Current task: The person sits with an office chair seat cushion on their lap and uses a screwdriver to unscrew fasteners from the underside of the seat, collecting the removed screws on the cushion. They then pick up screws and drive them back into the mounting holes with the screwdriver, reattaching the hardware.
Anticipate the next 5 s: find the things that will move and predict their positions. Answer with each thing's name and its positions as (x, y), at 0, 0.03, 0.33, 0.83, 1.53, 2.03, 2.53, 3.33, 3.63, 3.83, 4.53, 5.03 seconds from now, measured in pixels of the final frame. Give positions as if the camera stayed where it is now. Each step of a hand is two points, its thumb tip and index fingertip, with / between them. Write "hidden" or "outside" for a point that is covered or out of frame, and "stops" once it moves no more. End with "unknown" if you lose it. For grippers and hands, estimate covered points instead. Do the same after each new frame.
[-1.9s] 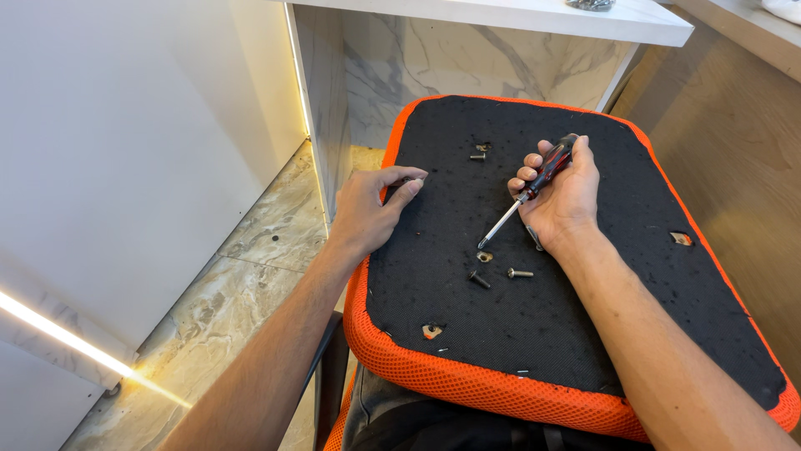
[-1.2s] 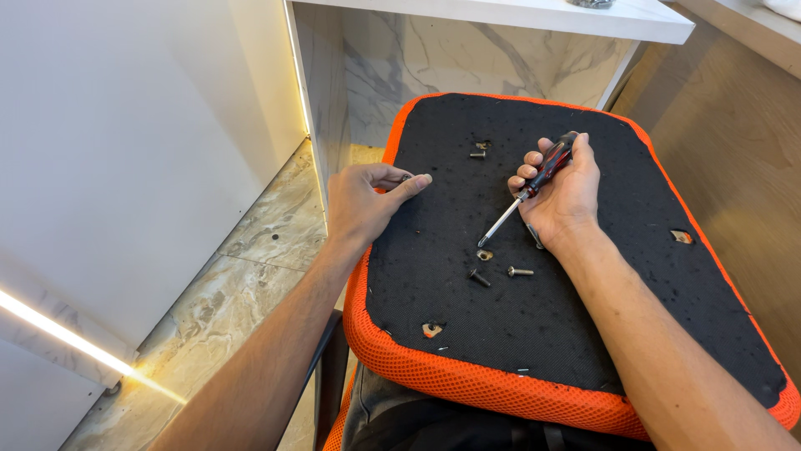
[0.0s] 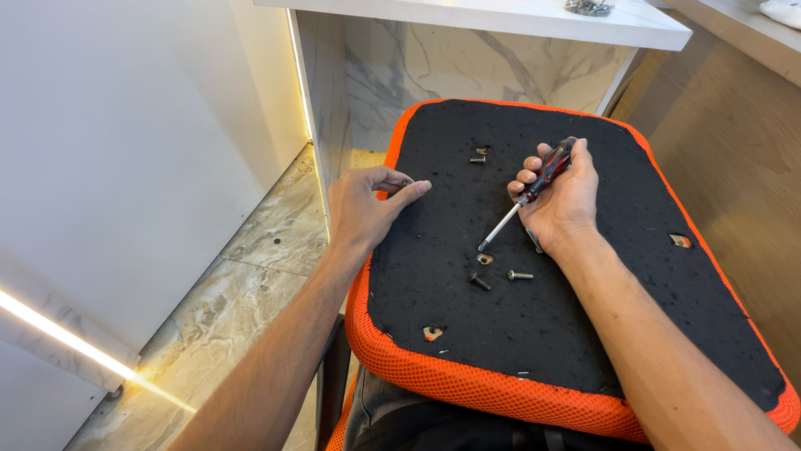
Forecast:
red and black screwdriver: (534, 188) (534, 188) (535, 188) (535, 188) (536, 188) (535, 187) (567, 167) (538, 169) (528, 182) (545, 171) (534, 172) (534, 170)
long black bolt: (405, 183) (407, 184) (405, 184) (403, 185) hidden hidden (455, 202) (463, 210) (459, 211) (460, 210) (451, 211) (449, 206)
left hand: (423, 189)/(409, 184) (424, 190)/(409, 183) (414, 185)/(421, 181) (425, 184)/(420, 169) (421, 193)/(428, 190) (422, 207)/(401, 206) (441, 207)/(455, 198) (467, 215)/(464, 204) (466, 220)/(457, 202) (469, 224)/(456, 201) (467, 228)/(452, 200) (464, 221)/(451, 199)
right hand: (589, 139)/(544, 149) (589, 138)/(544, 149) (572, 147)/(544, 149) (565, 148)/(544, 149) (566, 150)/(545, 149) (565, 150)/(543, 150) (619, 143)/(587, 144) (547, 147)/(546, 146) (537, 150)/(530, 156) (570, 139)/(561, 150) (544, 148)/(544, 153) (545, 147)/(538, 155)

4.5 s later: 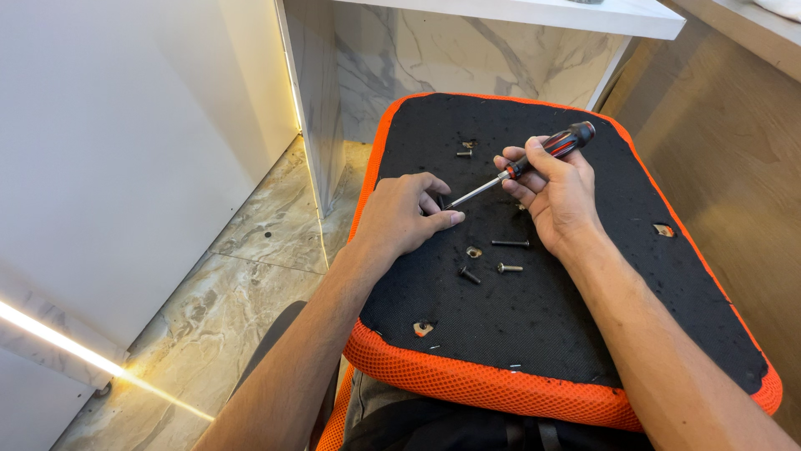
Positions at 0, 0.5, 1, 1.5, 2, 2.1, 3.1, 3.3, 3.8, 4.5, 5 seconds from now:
left hand: (458, 220)/(443, 192) (455, 213)/(441, 191) (447, 218)/(444, 193) (446, 217)/(442, 195) (448, 217)/(446, 192) (448, 215)/(446, 191) (446, 209)/(441, 198) (447, 207)/(435, 191) (446, 206)/(433, 190) (449, 212)/(434, 182) (450, 214)/(431, 184)

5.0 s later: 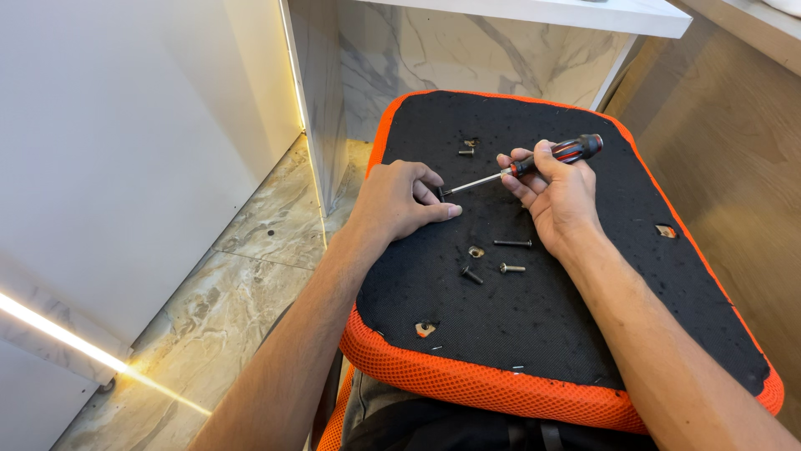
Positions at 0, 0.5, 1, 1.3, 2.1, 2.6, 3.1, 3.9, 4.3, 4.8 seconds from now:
red and black screwdriver: (529, 164) (529, 168) (530, 158) (537, 158) (531, 143) (538, 142) (535, 145) (538, 147) (541, 144) (534, 141)
long black bolt: (441, 195) (441, 197) (441, 196) (441, 196) (448, 201) (451, 204) stops
left hand: (454, 214)/(435, 184) (453, 215)/(436, 186) (452, 213)/(438, 188) (452, 213)/(436, 187) (457, 221)/(442, 191) (461, 223)/(444, 192) (461, 225)/(446, 193) (462, 225)/(447, 193) (462, 228)/(447, 199) (463, 226)/(455, 195)
right hand: (546, 143)/(538, 149) (546, 141)/(533, 152) (544, 134)/(541, 140) (547, 130)/(549, 131) (476, 176)/(469, 183) (483, 165)/(473, 174) (480, 170)/(472, 176) (482, 169)/(472, 176) (487, 167)/(478, 175) (483, 172)/(474, 184)

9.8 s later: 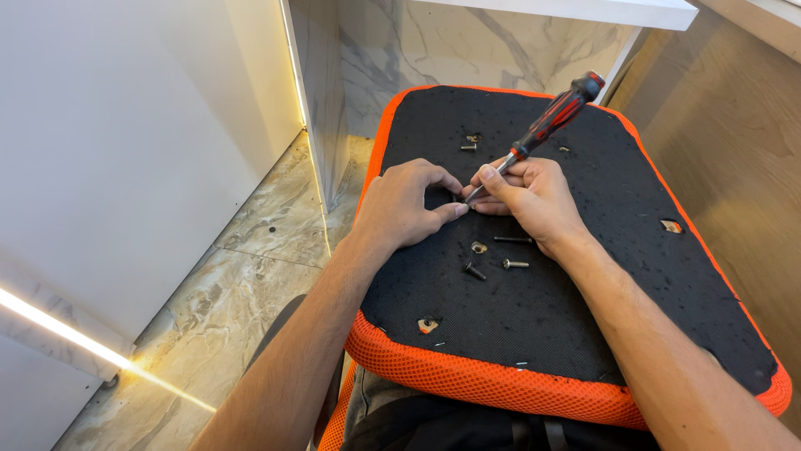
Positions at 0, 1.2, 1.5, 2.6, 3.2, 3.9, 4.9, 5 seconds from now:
red and black screwdriver: (536, 135) (548, 148) (551, 151) (552, 161) (559, 168) (616, 143) (785, 120) (773, 142)
left hand: (462, 213)/(452, 193) (457, 204)/(446, 189) (455, 204)/(441, 185) (454, 202)/(440, 189) (457, 203)/(443, 188) (457, 190)/(456, 183) (514, 224)/(500, 191) (540, 249)/(524, 200)
right hand: (486, 168)/(475, 180) (485, 169)/(476, 171) (482, 168)/(474, 170) (477, 179)/(467, 178) (494, 162)/(488, 163) (561, 140)/(555, 148) (762, 139)/(735, 138) (751, 158)/(731, 160)

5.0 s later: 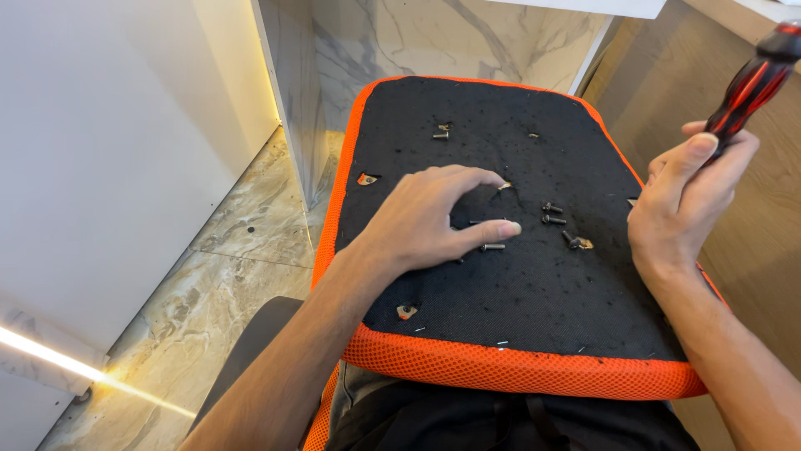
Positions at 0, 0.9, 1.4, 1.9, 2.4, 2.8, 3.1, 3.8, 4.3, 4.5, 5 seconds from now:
red and black screwdriver: (726, 123) (669, 143) (686, 164) (695, 175) (689, 177) (690, 181) stops
long black bolt: (478, 222) hidden hidden (516, 208) (624, 227) (604, 222) (595, 215) (560, 218) hidden hidden hidden
left hand: (511, 235)/(496, 188) (519, 255)/(526, 238) (509, 242)/(509, 235) (516, 216)/(524, 200) (632, 233)/(619, 220) (606, 228)/(609, 214) (597, 224)/(599, 218) (551, 217)/(561, 189) (577, 254)/(609, 232) (569, 257)/(605, 227) (609, 245)/(588, 238)
right hand: (706, 139)/(689, 141) (676, 146)/(636, 156) (704, 156)/(657, 163) (723, 169)/(672, 167) (714, 173)/(666, 170) (717, 175)/(670, 171) stops

